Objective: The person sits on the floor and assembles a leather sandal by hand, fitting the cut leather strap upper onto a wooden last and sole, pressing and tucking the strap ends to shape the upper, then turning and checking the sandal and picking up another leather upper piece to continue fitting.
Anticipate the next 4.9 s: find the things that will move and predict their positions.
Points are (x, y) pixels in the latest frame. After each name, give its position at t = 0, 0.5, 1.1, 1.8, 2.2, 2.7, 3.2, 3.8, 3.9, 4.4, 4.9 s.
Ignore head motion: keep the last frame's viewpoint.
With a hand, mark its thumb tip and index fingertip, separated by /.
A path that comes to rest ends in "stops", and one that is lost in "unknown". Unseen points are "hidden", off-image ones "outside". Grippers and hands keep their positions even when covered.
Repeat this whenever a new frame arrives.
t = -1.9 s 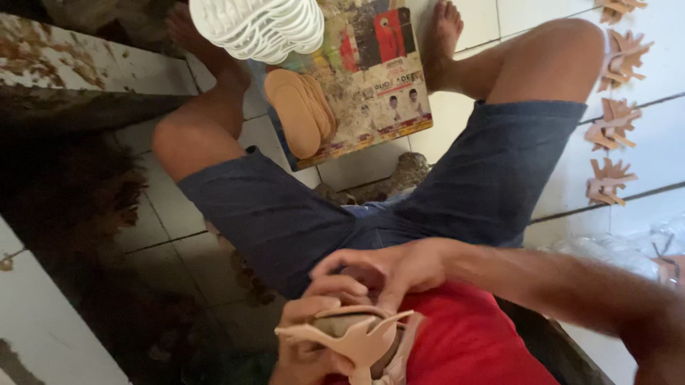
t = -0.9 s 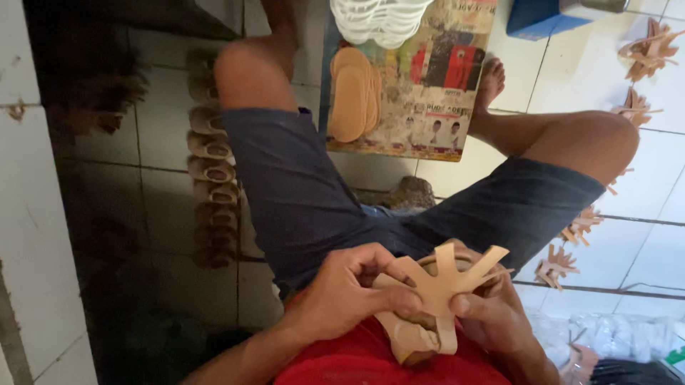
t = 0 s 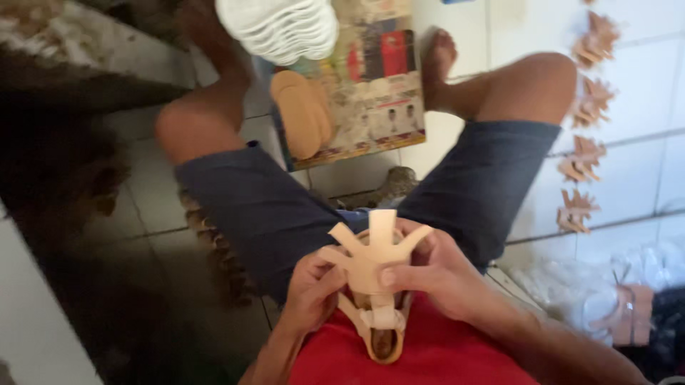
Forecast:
tan leather sandal on a wooden last: (380, 287) (420, 301) (396, 303) (383, 314) (384, 322) (380, 322) (379, 321) (375, 316) (373, 316) (382, 320) (379, 346)
left hand: (342, 269)/(352, 266) (383, 278)/(389, 280) (361, 287)/(362, 214) (380, 305)/(376, 268) (374, 313)/(357, 261) (381, 316)/(368, 276) (378, 319)/(369, 277) (377, 315)/(368, 278) (374, 313)/(370, 276) (387, 343)/(372, 301) (370, 366)/(369, 331)
right hand: (391, 278)/(373, 242) (453, 286)/(412, 256) (415, 307)/(397, 238) (382, 253)/(392, 256) (383, 259)/(404, 262) (377, 254)/(393, 263) (373, 254)/(392, 262) (382, 276)/(377, 258) (384, 278)/(379, 260) (414, 314)/(396, 292) (418, 344)/(395, 321)

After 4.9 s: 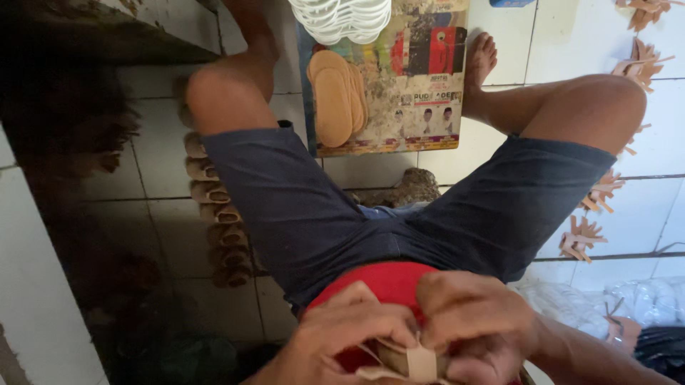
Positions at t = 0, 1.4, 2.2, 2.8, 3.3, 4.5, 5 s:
tan leather sandal on a wooden last: (412, 364) (394, 343) (397, 323) (433, 341) (425, 320) (424, 337) (420, 331)
left hand: (403, 384)/(403, 345) (376, 352)/(379, 302) (387, 311)/(387, 273) (433, 362)/(438, 272) (393, 290)/(395, 292) (404, 303)/(404, 309) (402, 291)/(412, 238)
right hand: (455, 367)/(430, 338) (416, 313)/(367, 266) (423, 265)/(422, 270) (465, 320)/(385, 229) (458, 313)/(443, 266) (451, 351)/(456, 220) (441, 338)/(451, 209)

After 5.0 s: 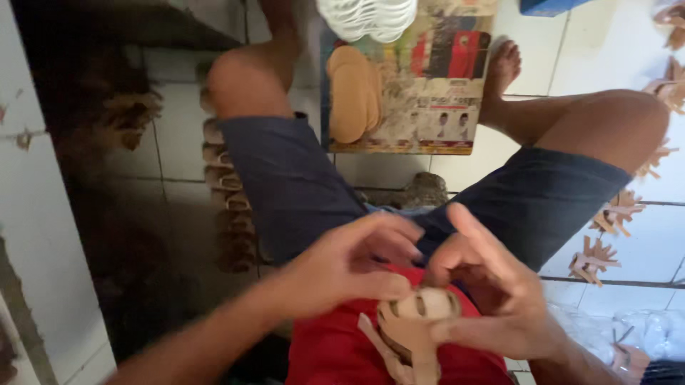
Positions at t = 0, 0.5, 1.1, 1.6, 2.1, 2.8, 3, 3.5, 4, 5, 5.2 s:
tan leather sandal on a wooden last: (412, 332) (389, 299) (398, 191) (400, 202) (404, 182) (450, 97) (374, 110) (314, 153) (320, 155) (338, 181) (340, 186)
left hand: (398, 290)/(414, 239) (394, 296)/(398, 265) (375, 168)/(380, 155) (384, 198)/(378, 163) (393, 198)/(374, 148) (426, 164)/(398, 154) (348, 156)/(329, 141) (317, 156)/(305, 146) (319, 154)/(308, 146) (328, 211)/(311, 203) (326, 213)/(310, 203)
right hand: (433, 341)/(455, 213) (405, 282)/(414, 198) (419, 224)/(442, 185) (411, 241)/(447, 216) (419, 219)/(456, 187) (462, 151)/(455, 145) (395, 181)/(409, 150) (314, 146)/(317, 138) (317, 150)/(316, 139) (334, 203)/(336, 164) (334, 186)/(325, 158)

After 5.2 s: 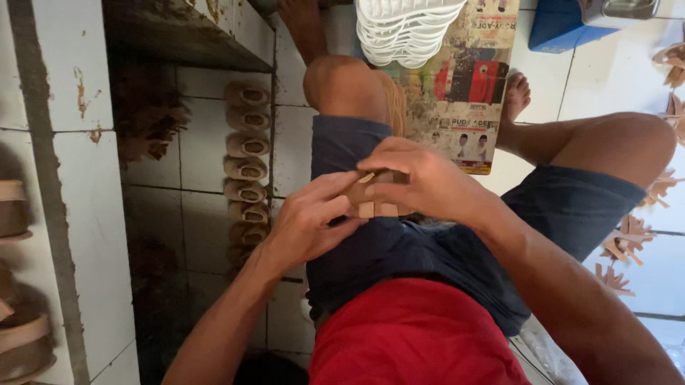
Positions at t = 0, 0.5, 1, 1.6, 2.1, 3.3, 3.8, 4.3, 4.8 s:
tan leather sandal on a wooden last: (377, 196) (384, 193) (393, 160) (416, 165) (407, 184) (371, 170) (383, 172) (386, 173) (425, 124)
left hand: (360, 221)/(347, 210) (366, 222)/(351, 210) (351, 198)/(389, 185) (371, 197)/(420, 191) (360, 202)/(403, 198) (361, 194)/(339, 183) (366, 193)/(350, 185) (377, 192)/(362, 188) (416, 194)/(384, 145)
right hand: (372, 195)/(364, 168) (375, 176)/(363, 152) (381, 114)/(370, 125) (406, 128)/(405, 143) (406, 163)/(420, 142) (372, 162)/(360, 152) (378, 173)/(366, 143) (384, 171)/(373, 133) (411, 178)/(420, 118)

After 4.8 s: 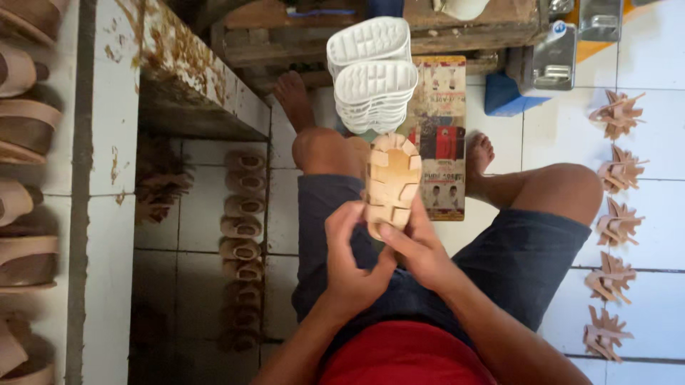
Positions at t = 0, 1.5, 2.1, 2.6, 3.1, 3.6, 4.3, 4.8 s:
tan leather sandal on a wooden last: (392, 184) (366, 185) (348, 191) (340, 205) (351, 208) (362, 198) (417, 220) (425, 229)
left hand: (390, 242)/(358, 202) (382, 212)/(365, 167) (329, 182)/(339, 165) (334, 192)/(338, 183) (350, 211)/(344, 173) (315, 177)/(346, 151) (410, 251)/(390, 208) (420, 253)/(410, 220)
right hand: (384, 229)/(389, 179) (366, 242)/(375, 169) (366, 199)/(360, 173) (353, 202)/(340, 174) (371, 220)/(363, 195) (401, 240)/(408, 212) (429, 198)/(400, 197) (427, 185)/(395, 199)

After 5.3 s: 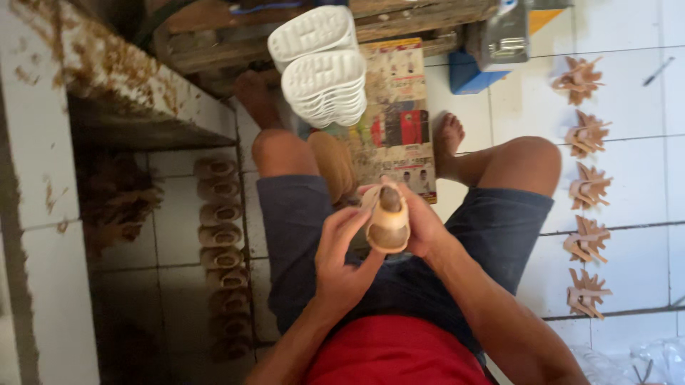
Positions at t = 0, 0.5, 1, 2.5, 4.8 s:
tan leather sandal on a wooden last: (386, 218) (389, 197) (371, 174) hidden hidden
left hand: (383, 242)/(367, 210) (381, 219)/(365, 186) (386, 194)/(364, 156) (192, 360)/(195, 361) outside
right hand: (386, 173)/(357, 186) (381, 177)/(371, 183) (388, 173)/(399, 136) (364, 208)/(366, 202) unknown

